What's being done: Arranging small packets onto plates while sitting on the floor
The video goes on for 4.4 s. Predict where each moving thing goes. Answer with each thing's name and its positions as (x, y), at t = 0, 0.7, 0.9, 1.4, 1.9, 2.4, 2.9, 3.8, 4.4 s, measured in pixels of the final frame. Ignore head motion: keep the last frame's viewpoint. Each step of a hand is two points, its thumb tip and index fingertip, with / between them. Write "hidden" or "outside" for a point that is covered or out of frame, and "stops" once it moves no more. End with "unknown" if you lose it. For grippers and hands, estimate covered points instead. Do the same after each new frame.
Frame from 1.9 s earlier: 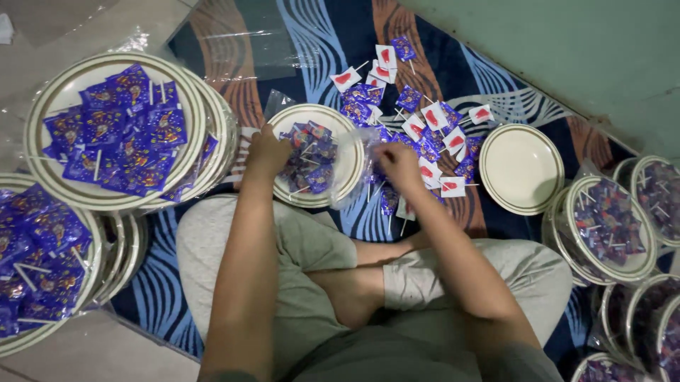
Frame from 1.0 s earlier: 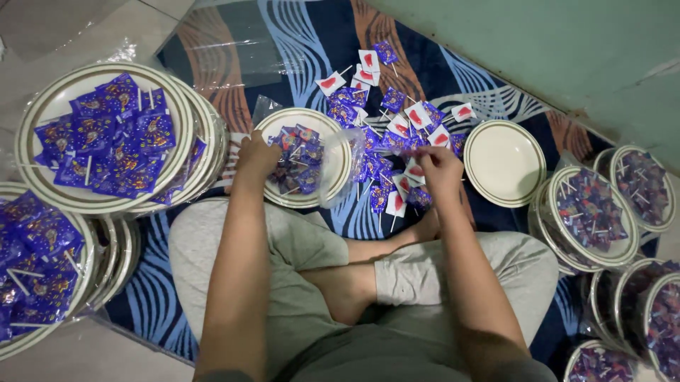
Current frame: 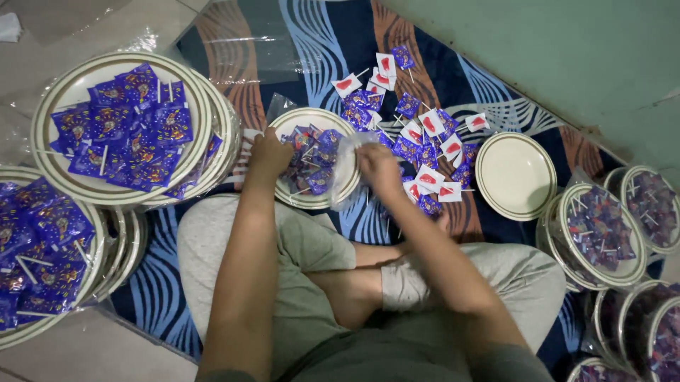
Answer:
purple lollipop packet: hidden hidden (399, 162) (398, 161) (351, 160) hidden hidden hidden hidden
purple lollipop packet: hidden hidden hidden hidden hidden hidden (386, 169) (364, 171) (325, 177)
right hand: (360, 159)/(356, 154) (383, 173)/(393, 152) (398, 165)/(407, 161) (405, 160)/(408, 159) (351, 167)/(359, 156) (346, 161)/(354, 159) (389, 169)/(392, 166) (389, 180)/(391, 176) (340, 182)/(340, 178)

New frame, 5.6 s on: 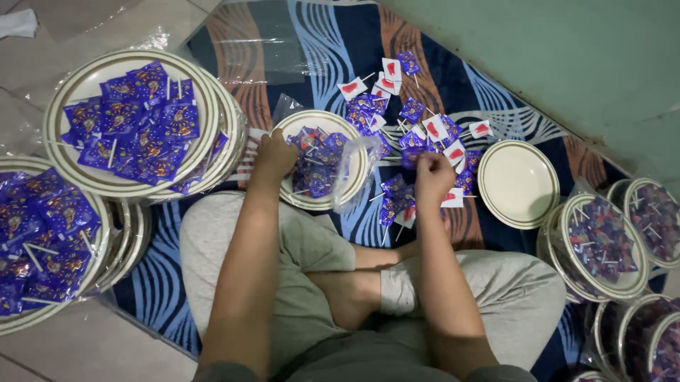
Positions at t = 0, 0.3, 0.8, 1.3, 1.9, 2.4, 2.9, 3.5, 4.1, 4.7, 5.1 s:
purple lollipop packet: (411, 158) (360, 159) (327, 143) hidden hidden hidden hidden hidden hidden hidden hidden
purple lollipop packet: hidden hidden hidden hidden (418, 164) (355, 170) hidden hidden hidden hidden hidden
purple lollipop packet: hidden hidden hidden hidden hidden hidden hidden hidden (429, 167) (349, 166) hidden
left hand: (292, 144)/(280, 133) (290, 145)/(282, 135) (295, 144)/(283, 137) (293, 144)/(280, 133) (295, 145)/(281, 135) (296, 145)/(283, 136) (295, 146)/(283, 135) (295, 150)/(282, 137) (305, 155)/(305, 146) (342, 188)/(341, 188) (348, 212)/(344, 198)
right hand: (422, 158)/(424, 157) (365, 161)/(366, 161) (337, 158)/(330, 153) (435, 191)/(440, 168) (425, 169)/(426, 166) (355, 174)/(360, 170) (372, 169)/(370, 163) (426, 199)/(434, 184) (440, 171)/(442, 161) (352, 164)/(354, 157) (379, 153)/(367, 143)

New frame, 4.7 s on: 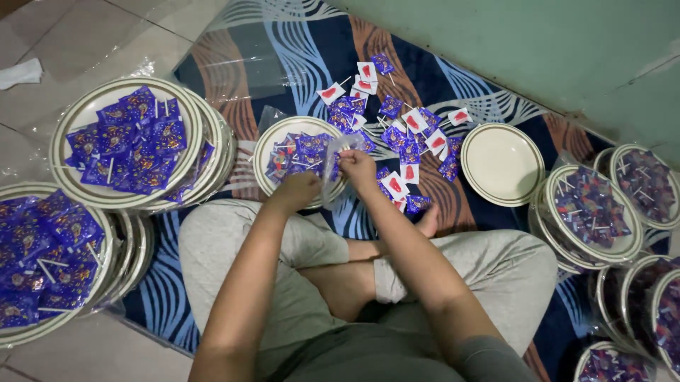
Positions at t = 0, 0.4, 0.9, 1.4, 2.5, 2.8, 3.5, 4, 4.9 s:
small cream plate with striped rim holding lollipops: (302, 162) (301, 163) (307, 153) (310, 156) (316, 159) (315, 161) (320, 163) (320, 163) (336, 172)
clear plastic bag: (312, 163) (309, 165) (323, 159) (327, 165) (334, 169) (336, 171) (340, 175) (340, 174) (356, 182)
left hand: (322, 184)/(323, 185) (334, 208)/(329, 196) (308, 184)/(308, 184) (333, 211)/(333, 198) (328, 197)/(326, 188) (326, 195)/(321, 181) (362, 231)/(359, 222) (404, 238)/(385, 210) (315, 158)/(297, 145)
right hand: (335, 164)/(337, 158) (356, 150)/(344, 142) (378, 167)/(381, 165) (387, 168)/(387, 160) (400, 163)/(402, 164) (398, 170)/(397, 162) (411, 164)/(410, 158) (408, 165)/(412, 164) (356, 196)/(376, 189)

